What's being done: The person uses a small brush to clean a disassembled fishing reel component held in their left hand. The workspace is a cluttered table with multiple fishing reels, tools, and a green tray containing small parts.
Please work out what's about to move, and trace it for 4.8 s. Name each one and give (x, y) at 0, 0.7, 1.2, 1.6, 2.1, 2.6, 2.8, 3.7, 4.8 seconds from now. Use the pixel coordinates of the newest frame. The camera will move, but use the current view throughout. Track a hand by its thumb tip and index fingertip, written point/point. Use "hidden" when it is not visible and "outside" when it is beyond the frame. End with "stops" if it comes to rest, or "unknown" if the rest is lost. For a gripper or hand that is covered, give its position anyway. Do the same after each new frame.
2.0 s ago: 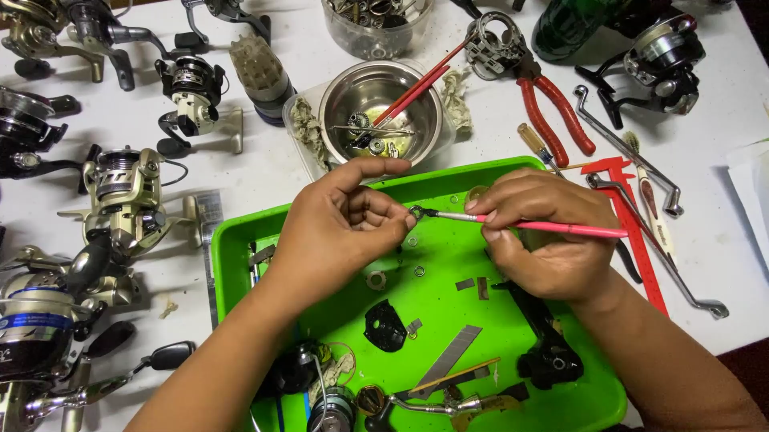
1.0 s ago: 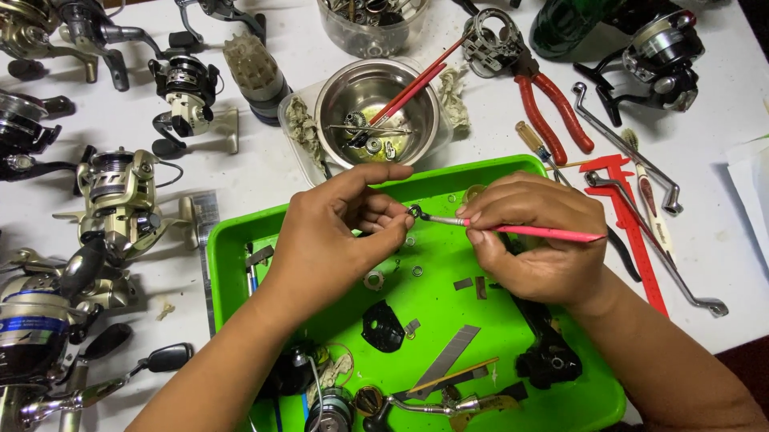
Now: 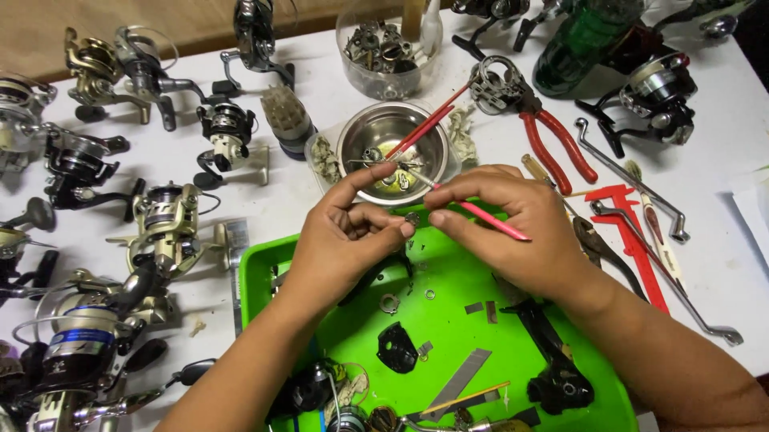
pink-handled small brush: (466, 205) (462, 211) (461, 219) (475, 206) (483, 247) (464, 261) (463, 261) (474, 265) (475, 266)
small metal ring-shaped reel part: (410, 221) (421, 226) (423, 237) (412, 225) (394, 207) (399, 212) (397, 211) (400, 213) (405, 221)
left hand: (410, 227)/(396, 168) (418, 236)/(394, 201) (414, 239)/(398, 202) (404, 231)/(386, 187) (385, 213)/(361, 165) (388, 218)/(365, 166) (387, 216)/(364, 165) (386, 218)/(369, 168) (388, 228)/(375, 176)
right hand: (434, 219)/(427, 200) (433, 226)/(439, 220) (431, 234)/(438, 226) (449, 209)/(434, 195) (462, 254)/(450, 230) (449, 251)/(438, 249) (449, 247)/(436, 248) (464, 259)/(446, 254) (459, 263)/(444, 257)

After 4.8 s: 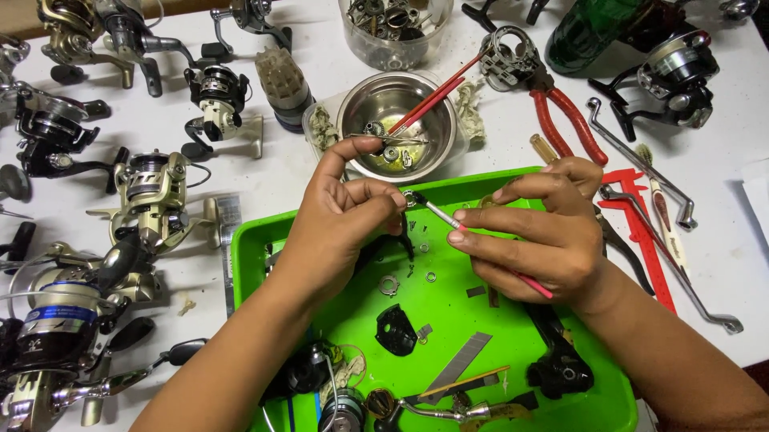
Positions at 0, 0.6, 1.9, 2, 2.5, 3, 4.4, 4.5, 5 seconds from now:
pink-handled small brush: (485, 247) (508, 230) (511, 239) (512, 237) (511, 231) (513, 231) (480, 177) (477, 176) (468, 188)
small metal ring-shaped reel part: (410, 198) (409, 193) (413, 197) (414, 197) (415, 199) (417, 200) (424, 196) (427, 200) (426, 216)
left hand: (392, 205)/(379, 150) (403, 196)/(379, 144) (405, 199)/(382, 150) (405, 202)/(383, 150) (406, 204)/(387, 149) (409, 204)/(391, 148) (418, 201)/(392, 149) (419, 206)/(393, 163) (416, 218)/(397, 181)
right hand: (468, 243)/(453, 237) (478, 226)/(476, 213) (481, 226)/(474, 226) (479, 226)/(475, 224) (477, 224)/(475, 217) (478, 221)/(472, 213) (434, 191)/(449, 181) (437, 192)/(451, 183) (436, 209)/(439, 195)

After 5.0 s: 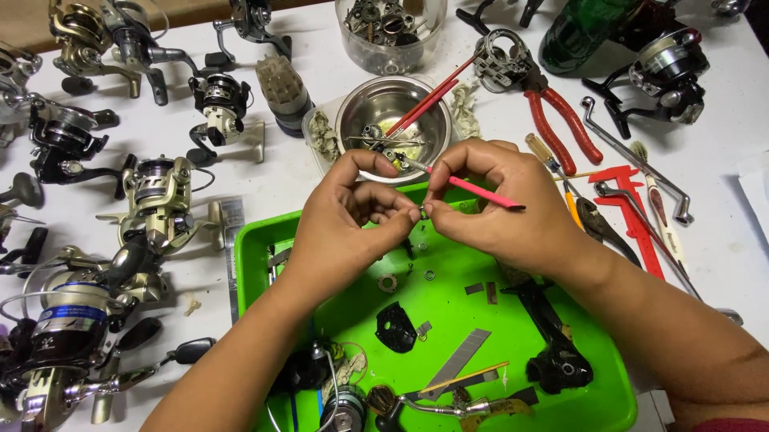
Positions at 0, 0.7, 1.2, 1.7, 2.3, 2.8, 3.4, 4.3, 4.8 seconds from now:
pink-handled small brush: (461, 184) (494, 192) (468, 217) (473, 219) (481, 220) (478, 215) (477, 222) (459, 225) (485, 208)
small metal ring-shaped reel part: (422, 212) (390, 179) stops
left hand: (413, 214)/(393, 179) (371, 181)/(349, 154) (377, 182)/(353, 156) stops
right hand: (431, 206)/(433, 191) (475, 197)/(465, 178) (458, 222)/(442, 210) (465, 221)/(447, 210) (471, 223)/(454, 213) (465, 221)/(448, 206) (468, 221)/(450, 214) (452, 233)/(431, 225) (470, 208)/(462, 191)

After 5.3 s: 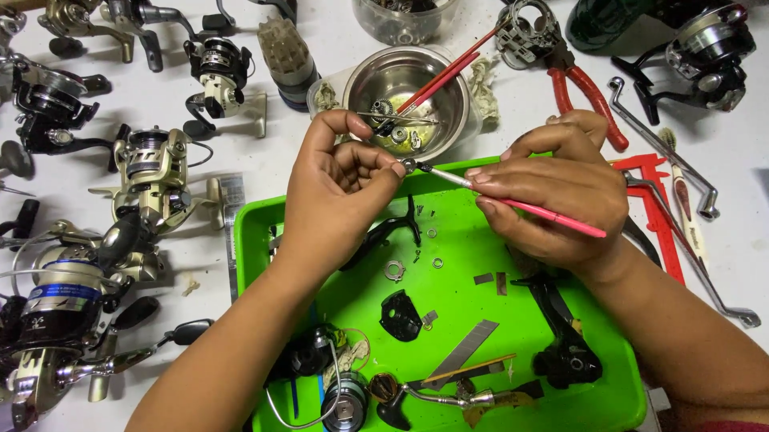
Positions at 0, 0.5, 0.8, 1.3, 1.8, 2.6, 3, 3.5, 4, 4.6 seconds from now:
right hand: (480, 192)/(478, 185) (476, 202)/(474, 191) (472, 203)/(466, 193) (476, 195)/(473, 194) (480, 197)/(475, 194) (488, 206)/(482, 204) (481, 194)/(479, 192) (488, 192)/(480, 194) (488, 194)/(481, 197) (490, 198)/(481, 197)

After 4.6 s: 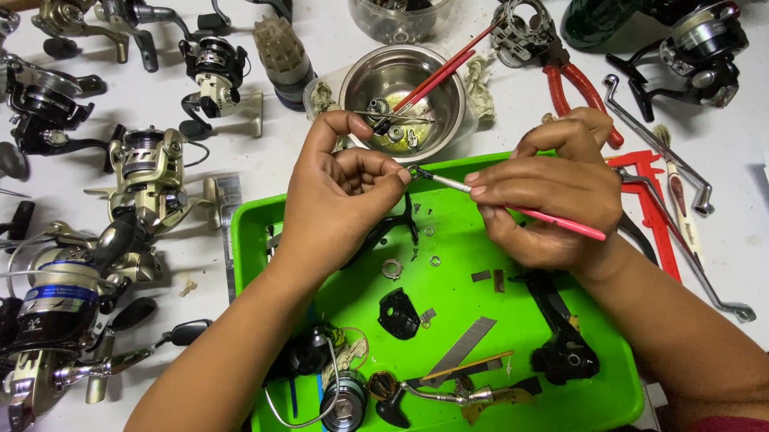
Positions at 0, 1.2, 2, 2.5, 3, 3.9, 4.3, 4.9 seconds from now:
pink-handled small brush: (511, 206) (513, 209) (512, 211) (513, 213) (543, 161) (480, 148) (473, 158) (535, 135)
left hand: (404, 176)/(369, 140) (404, 179)/(372, 143) (405, 188)/(377, 145) (408, 183)/(376, 145) (396, 165)/(363, 137) (405, 167)/(371, 137) (414, 183)/(384, 138) (387, 163)/(357, 128)
right hand: (486, 195)/(477, 194) (483, 202)/(475, 201) (480, 195)/(474, 198) (484, 202)/(474, 200) (514, 157)/(506, 137) (431, 163)/(442, 148) (430, 179)/(438, 165) (509, 142)/(506, 108)

